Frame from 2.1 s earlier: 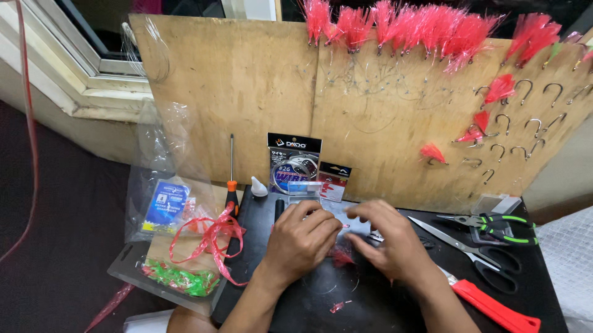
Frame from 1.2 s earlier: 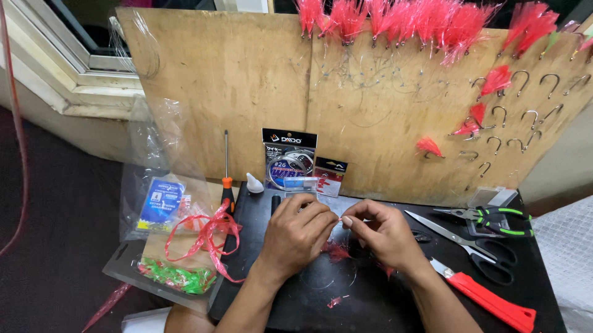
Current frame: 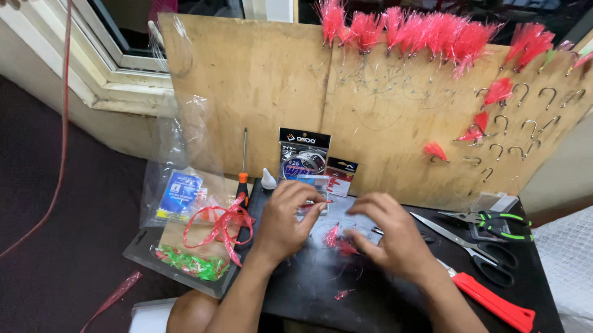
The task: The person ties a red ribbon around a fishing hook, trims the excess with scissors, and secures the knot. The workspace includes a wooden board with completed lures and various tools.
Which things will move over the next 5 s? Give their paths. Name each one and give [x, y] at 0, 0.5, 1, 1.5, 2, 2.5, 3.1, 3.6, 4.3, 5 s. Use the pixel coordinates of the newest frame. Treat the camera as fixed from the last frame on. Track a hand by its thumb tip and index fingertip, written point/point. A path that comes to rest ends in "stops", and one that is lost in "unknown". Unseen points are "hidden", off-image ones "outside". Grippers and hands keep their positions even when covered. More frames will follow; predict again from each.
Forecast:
small fishing hook with red wrap: [327, 202] [330, 225] [327, 211] [308, 183] [300, 180] [298, 192] [283, 182] [290, 182] [327, 202] [319, 198]
thin clear fishing line: [339, 205] [343, 228] [357, 194] [354, 183] [357, 186] [357, 192] [354, 191] [357, 191] [346, 206] [330, 206]
left hand: [325, 204]/[324, 204] [326, 226]/[324, 225] [324, 209]/[325, 205] [304, 186]/[307, 183] [296, 183]/[298, 178] [297, 193]/[296, 191] [282, 184]/[281, 181] [287, 185]/[285, 182] [327, 202]/[326, 202] [318, 199]/[317, 199]
right hand: [346, 234]/[348, 216] [351, 231]/[351, 231] [386, 178]/[384, 177] [393, 181]/[392, 181] [406, 187]/[402, 187] [412, 190]/[411, 194] [415, 196]/[412, 200] [419, 193]/[415, 198] [364, 213]/[361, 210] [335, 227]/[333, 200]

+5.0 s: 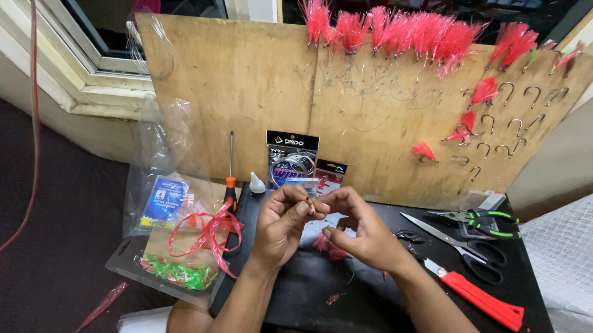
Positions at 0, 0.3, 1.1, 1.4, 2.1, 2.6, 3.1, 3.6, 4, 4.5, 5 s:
small fishing hook with red wrap: [309, 201] [298, 197] [291, 194] [299, 194] [297, 196] [341, 226] [335, 219] [321, 212] [311, 210] [306, 203] [336, 213]
thin clear fishing line: [320, 209] [316, 213] [327, 201] [330, 198] [329, 201] [343, 225] [349, 213] [350, 207] [344, 213] [343, 212] [347, 218]
left hand: [307, 203]/[306, 202] [295, 199]/[295, 199] [288, 196]/[287, 195] [296, 198]/[296, 195] [294, 196]/[294, 196] [340, 228]/[338, 228] [333, 220]/[329, 222] [318, 214]/[318, 212] [310, 213]/[308, 214] [303, 206]/[301, 205] [332, 214]/[330, 214]
right hand: [325, 230]/[323, 203] [326, 221]/[320, 211] [346, 205]/[344, 202] [356, 203]/[352, 204] [358, 206]/[357, 207] [343, 224]/[344, 223] [359, 210]/[360, 211] [374, 204]/[372, 205] [371, 215]/[371, 223] [370, 215]/[370, 223] [355, 226]/[346, 217]

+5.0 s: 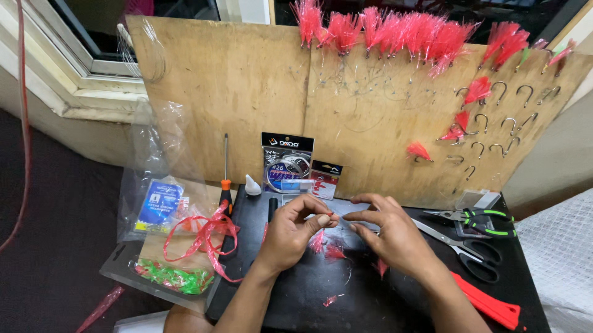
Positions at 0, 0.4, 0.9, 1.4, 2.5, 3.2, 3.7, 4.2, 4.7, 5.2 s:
small fishing hook with red wrap: [333, 215] [334, 216] [324, 211] [328, 214] [339, 216] [339, 220] [336, 219] [339, 222] [340, 224] [339, 218]
left hand: [329, 217]/[327, 216] [334, 218]/[332, 218] [323, 210]/[322, 209] [328, 216]/[326, 215] [336, 221]/[337, 222] [337, 222]/[336, 220] [334, 221]/[333, 220] [337, 223]/[336, 225] [337, 226]/[337, 227] [337, 222]/[336, 221]
right hand: [352, 228]/[344, 219] [365, 224]/[338, 182] [339, 219]/[334, 215] [343, 222]/[344, 226] [354, 221]/[354, 219] [344, 225]/[348, 230] [344, 227]/[343, 223] [364, 216]/[369, 222] [349, 229]/[340, 222] [341, 224]/[342, 226]

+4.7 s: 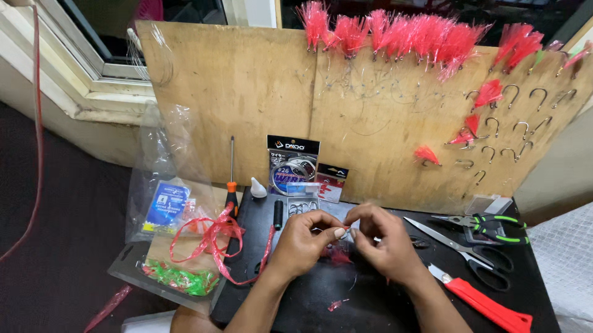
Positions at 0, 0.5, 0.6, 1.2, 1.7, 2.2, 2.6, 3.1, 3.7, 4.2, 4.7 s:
small fishing hook with red wrap: [347, 228] [345, 223] [341, 220] [348, 226] [359, 233] [358, 232] [354, 224] [342, 217] [350, 225] [348, 228] [348, 230]
left hand: [344, 230]/[344, 231] [343, 226]/[342, 225] [339, 223]/[338, 222] [345, 231]/[345, 230] [356, 238]/[358, 239] [356, 237]/[359, 237] [350, 228]/[350, 227] [341, 222]/[342, 218] [346, 228]/[346, 229] stops
right hand: [356, 233]/[347, 226] [347, 228]/[348, 230] [351, 226]/[352, 230] [361, 228]/[360, 229] [366, 228]/[365, 229] [367, 229]/[368, 228] [356, 225]/[357, 228] [358, 222]/[357, 223] [357, 228]/[357, 231] [356, 232]/[357, 238] [355, 234]/[358, 239]

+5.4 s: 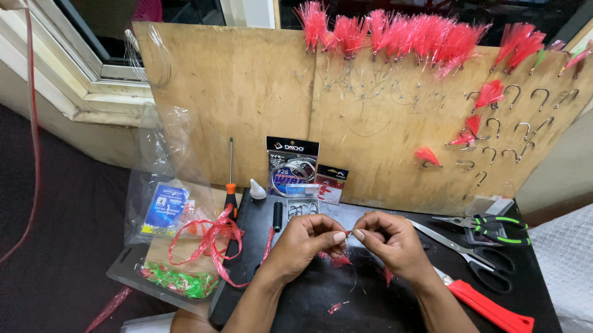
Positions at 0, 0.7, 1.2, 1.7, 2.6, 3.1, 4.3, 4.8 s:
small fishing hook with red wrap: [348, 232] [348, 230] [349, 231] [348, 227] [347, 226] [339, 219] [329, 209] [336, 215]
thin clear fishing line: [351, 235] [351, 233] [352, 234] [350, 230] [349, 229] [342, 230] [327, 234] [340, 225]
left hand: [345, 236]/[345, 237] [344, 232]/[344, 234] [346, 234]/[346, 236] [346, 230]/[345, 231] [343, 228]/[342, 231] [335, 222]/[335, 226] [328, 212]/[326, 216] [335, 215]/[333, 219]
right hand: [355, 232]/[357, 240] [355, 231]/[357, 235] [356, 234]/[358, 239] [354, 229]/[353, 230] [353, 224]/[353, 231] [350, 236]/[346, 233] [325, 255]/[321, 250] [348, 243]/[339, 215]

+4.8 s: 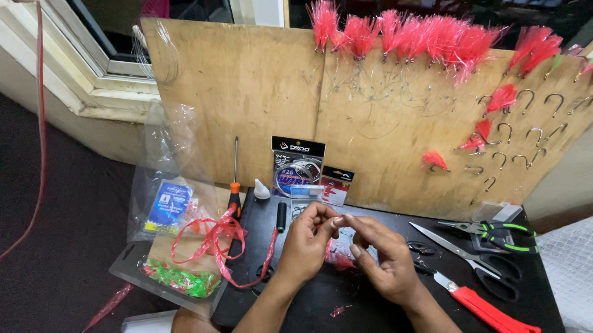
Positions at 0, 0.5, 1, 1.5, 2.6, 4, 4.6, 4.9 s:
small fishing hook with red wrap: [341, 216] [342, 218] [347, 221] [350, 225] [353, 229] [353, 232] [349, 234] [348, 236]
thin clear fishing line: [346, 228] [351, 230] [354, 221] [358, 226] [357, 230] [357, 234] [352, 237] [352, 238]
left hand: [340, 217]/[338, 221] [339, 220]/[338, 222] [335, 224]/[339, 223] [340, 226]/[342, 230] [342, 232]/[345, 234] [346, 233]/[348, 235] [345, 235]/[346, 236] [346, 236]/[345, 240]
right hand: [353, 246]/[345, 217] [379, 240]/[361, 208] [354, 228]/[356, 211] [371, 237]/[366, 222] [360, 230]/[358, 225] [368, 231]/[356, 226] [353, 237]/[355, 233] [353, 239]/[354, 235]

